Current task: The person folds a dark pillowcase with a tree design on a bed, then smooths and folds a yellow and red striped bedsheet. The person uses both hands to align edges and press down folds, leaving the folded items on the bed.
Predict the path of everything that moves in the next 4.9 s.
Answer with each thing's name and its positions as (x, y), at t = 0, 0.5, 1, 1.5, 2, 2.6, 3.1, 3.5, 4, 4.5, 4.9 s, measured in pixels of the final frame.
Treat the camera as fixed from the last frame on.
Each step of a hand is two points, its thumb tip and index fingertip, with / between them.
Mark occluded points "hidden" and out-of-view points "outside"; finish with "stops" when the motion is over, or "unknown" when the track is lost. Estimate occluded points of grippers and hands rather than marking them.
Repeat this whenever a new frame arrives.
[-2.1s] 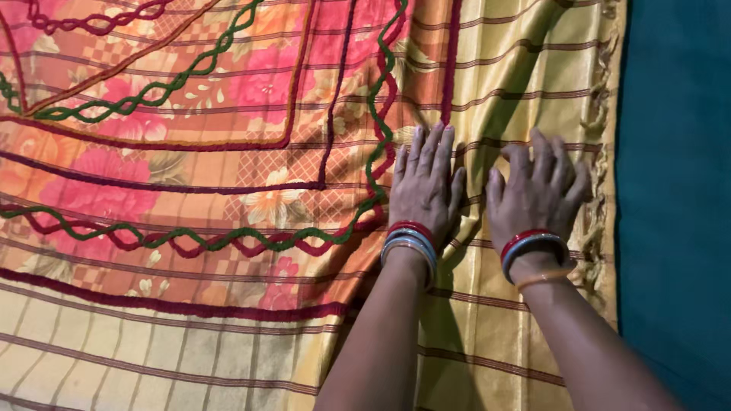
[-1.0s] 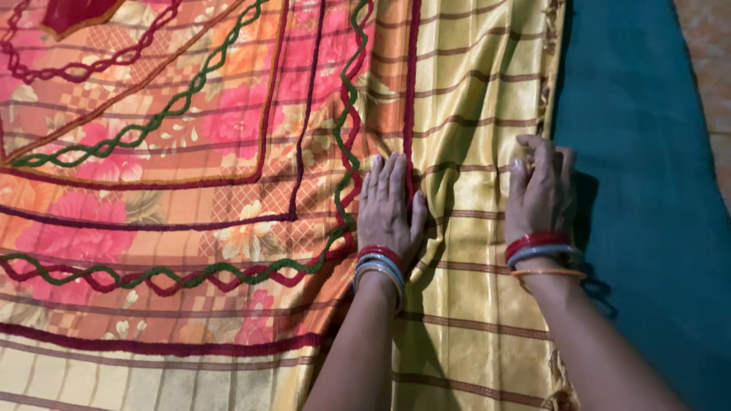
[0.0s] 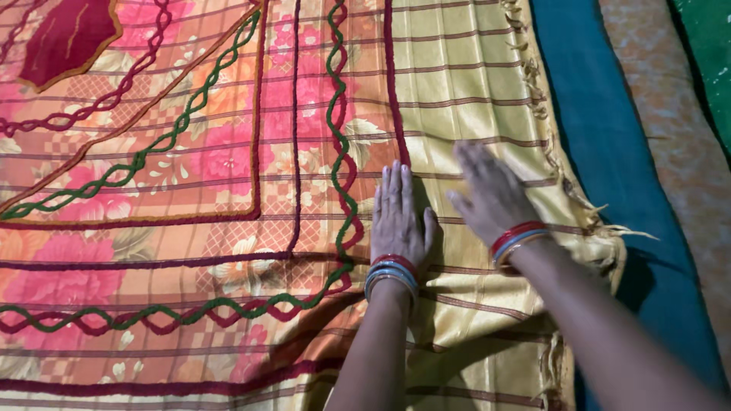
yellow and red striped floral bedsheet: (291, 208) (291, 206) (293, 205) (301, 193) (309, 192) (294, 204) (287, 220) (281, 227) stops
left hand: (430, 211)/(402, 166) (425, 213)/(407, 176) (410, 201)/(412, 187) (410, 187)/(414, 163) (401, 209)/(371, 178) (381, 219)/(366, 183) (384, 222)/(369, 187) (342, 257)/(320, 222) (345, 287)/(344, 270) (383, 286)/(373, 284) (359, 218)/(324, 213)
right hand: (450, 193)/(459, 144) (487, 173)/(502, 149) (520, 109)/(544, 110) (509, 133)/(527, 108) (523, 137)/(562, 76) (459, 207)/(495, 167) (418, 265)/(439, 216) (428, 258)/(447, 212) (423, 259)/(438, 213) stops

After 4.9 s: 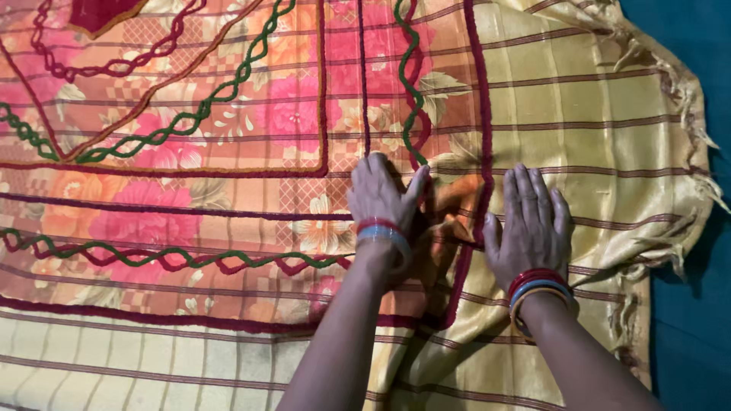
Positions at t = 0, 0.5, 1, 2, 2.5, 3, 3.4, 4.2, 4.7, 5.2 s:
yellow and red striped floral bedsheet: (340, 180) (344, 173) (339, 167) (339, 162) (343, 159) (344, 157) (341, 164) (348, 184) (365, 187) (365, 170)
left hand: (424, 171)/(386, 166) (428, 163)/(417, 151) (422, 129)/(383, 112) (419, 108)/(415, 113) (442, 114)/(427, 106) (454, 95)/(455, 94) (452, 149)/(435, 127) (420, 207)/(381, 183) (430, 205)/(394, 182) (425, 199)/(390, 173)
right hand: (491, 217)/(513, 170) (484, 215)/(507, 169) (481, 217)/(504, 170) (474, 215)/(498, 168) (472, 209)/(495, 164) (472, 213)/(493, 173) (482, 212)/(505, 163) (489, 211)/(499, 171) (512, 192)/(508, 187) (472, 164)/(480, 160)

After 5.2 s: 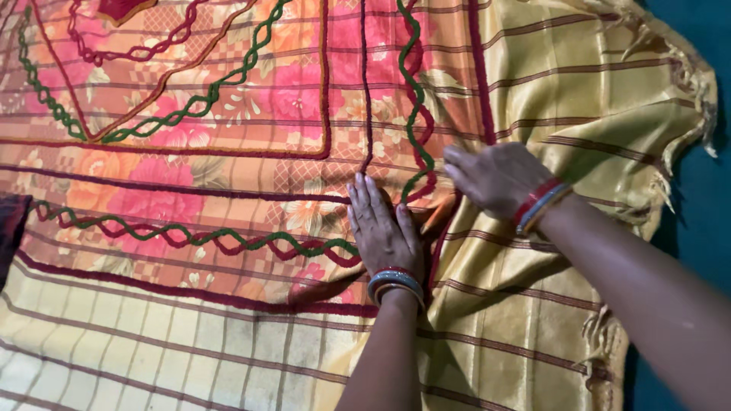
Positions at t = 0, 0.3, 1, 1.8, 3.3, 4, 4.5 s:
yellow and red striped floral bedsheet: (340, 174) (346, 170) (337, 162) (336, 163) (348, 160) (343, 171) (325, 185)
left hand: (399, 204)/(365, 177) (402, 199)/(375, 167) (410, 195)/(390, 166) (406, 194)/(384, 165) (410, 197)/(391, 163) (410, 201)/(388, 167) (392, 232)/(380, 210)
right hand: (448, 170)/(458, 166) (484, 199)/(486, 186) (478, 105)/(506, 89) (597, 49)/(681, 27) (467, 202)/(486, 146) (467, 227)/(500, 177) (476, 222)/(499, 173)

